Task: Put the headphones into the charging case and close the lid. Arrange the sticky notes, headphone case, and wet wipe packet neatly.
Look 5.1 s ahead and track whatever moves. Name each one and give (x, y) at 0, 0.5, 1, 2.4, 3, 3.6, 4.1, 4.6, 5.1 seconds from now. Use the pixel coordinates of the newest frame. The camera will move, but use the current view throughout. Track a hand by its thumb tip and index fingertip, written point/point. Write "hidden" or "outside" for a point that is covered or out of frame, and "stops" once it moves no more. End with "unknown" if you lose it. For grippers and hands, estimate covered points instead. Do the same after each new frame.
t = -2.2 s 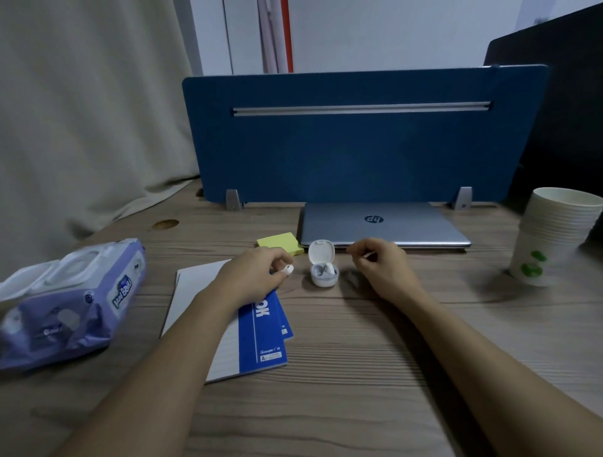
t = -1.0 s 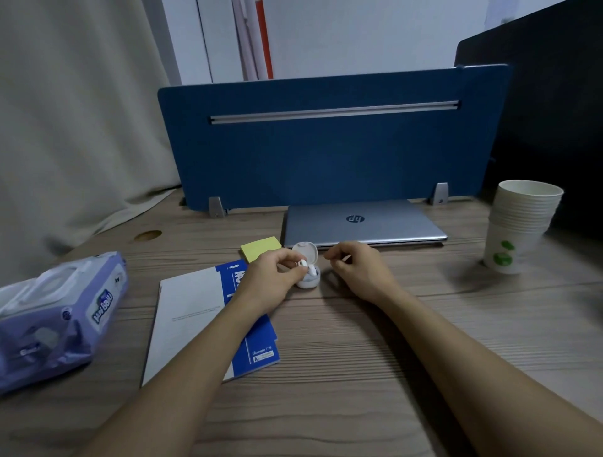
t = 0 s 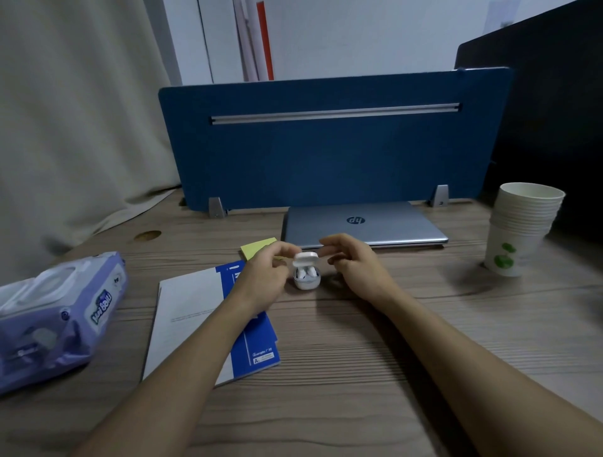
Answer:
white round earbud charging case: (306, 273) (306, 276) (310, 285) (358, 301) stops
stack of blue and white notebooks: (209, 318) (209, 318) (207, 335) (194, 259) (198, 248) (196, 250) (196, 252) (202, 250) (237, 238)
yellow sticky note pad: (258, 248) (258, 248) (258, 248) (258, 248) (259, 249) (261, 262) (305, 284) (315, 286) (315, 286)
left hand: (286, 262)/(301, 250) (263, 257)/(275, 250) (213, 306)/(221, 297) (182, 283)/(194, 273) (182, 275)/(192, 252) (200, 277)/(200, 255) (196, 281)/(187, 254) (216, 272)/(201, 250) (243, 261)/(236, 246)
right hand: (342, 265)/(320, 243) (314, 272)/(307, 254) (302, 290)/(306, 277) (309, 258)/(318, 268) (265, 253)/(265, 230) (264, 271)/(267, 252) (309, 294)/(307, 266) (356, 232)/(354, 233) (344, 238)/(344, 232)

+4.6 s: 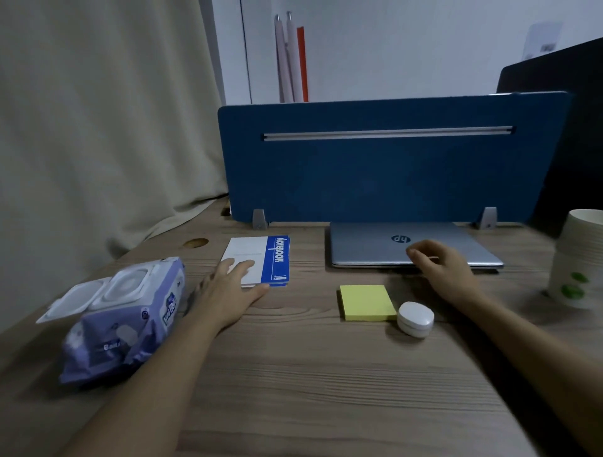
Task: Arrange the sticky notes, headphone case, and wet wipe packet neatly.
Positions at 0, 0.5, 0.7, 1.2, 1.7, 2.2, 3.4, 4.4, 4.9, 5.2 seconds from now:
white round earbud charging case: (416, 318) (416, 318) (416, 318) (416, 318) (416, 318) (409, 318) (344, 259) (320, 248) stops
stack of blue and white notebooks: (255, 260) (283, 252) (293, 248) stops
yellow sticky note pad: (367, 302) (367, 302) (367, 302) (367, 302) (367, 302) (366, 302) (297, 246) (305, 244) stops
left hand: (267, 282)/(250, 260) (290, 272)/(282, 258) (299, 268)/(292, 254) (309, 264)/(298, 252) (332, 278)/(321, 258) (371, 324)/(344, 273) (298, 256)/(283, 228) (293, 239)/(290, 233) (281, 251)/(281, 244) (281, 263)/(281, 253)
right hand: (408, 251)/(405, 252) (392, 256)/(391, 250) (392, 255)/(392, 250) (393, 254)/(394, 251) (417, 265)/(414, 261) (417, 304)/(412, 289) (339, 267)/(341, 249) (320, 250)/(321, 240) (316, 253)/(317, 247) (321, 272)/(321, 257)

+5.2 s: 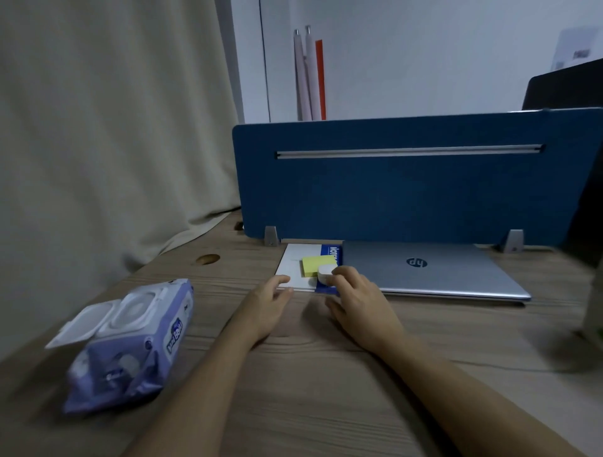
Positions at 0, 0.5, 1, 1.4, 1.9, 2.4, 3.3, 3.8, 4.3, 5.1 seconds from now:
purple wet wipe packet: (132, 341) (132, 341) (132, 341) (145, 336) (162, 327) (202, 307) (264, 253) (262, 251) (254, 250) (254, 250)
left hand: (289, 287)/(290, 275) (263, 341)/(265, 316) (134, 376)/(133, 343) (109, 346)/(62, 318) (171, 348)/(161, 306) (215, 335)/(201, 293) (274, 264)/(267, 240) (290, 261)/(287, 239) (312, 270)/(308, 257) (310, 276)/(310, 255)
right hand: (330, 299)/(330, 281) (313, 352)/(315, 321) (265, 396)/(272, 360) (234, 378)/(242, 349) (227, 359)/(235, 334) (277, 329)/(283, 311) (323, 275)/(326, 267) (321, 269)/(330, 265) (331, 272)/(336, 263) (357, 275)/(355, 268)

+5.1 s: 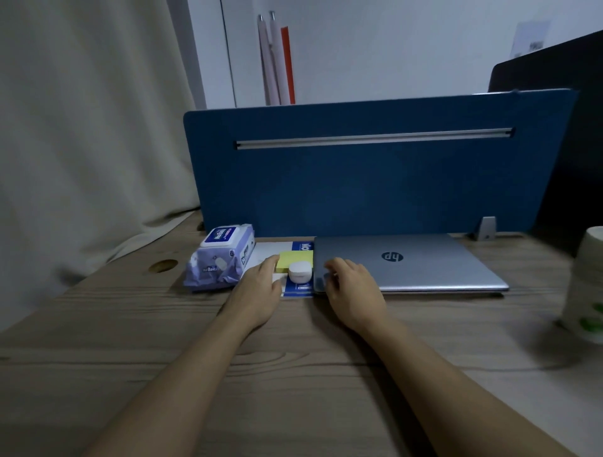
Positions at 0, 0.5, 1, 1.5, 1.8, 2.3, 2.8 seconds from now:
stack of white paper cups: (587, 285) (587, 285) (587, 285) (583, 274) (539, 253) (489, 225) (463, 215)
left hand: (278, 278)/(278, 254) (368, 337)/(370, 298) (446, 354)/(448, 324) (472, 313)/(474, 287) (453, 285)/(447, 268) (469, 269)/(449, 268) (471, 267)/(448, 268)
right hand: (329, 274)/(326, 266) (456, 329)/(451, 310) outside (576, 313)/outside (528, 284)/(554, 275) (486, 260)/(501, 247) (462, 244)/(477, 239)

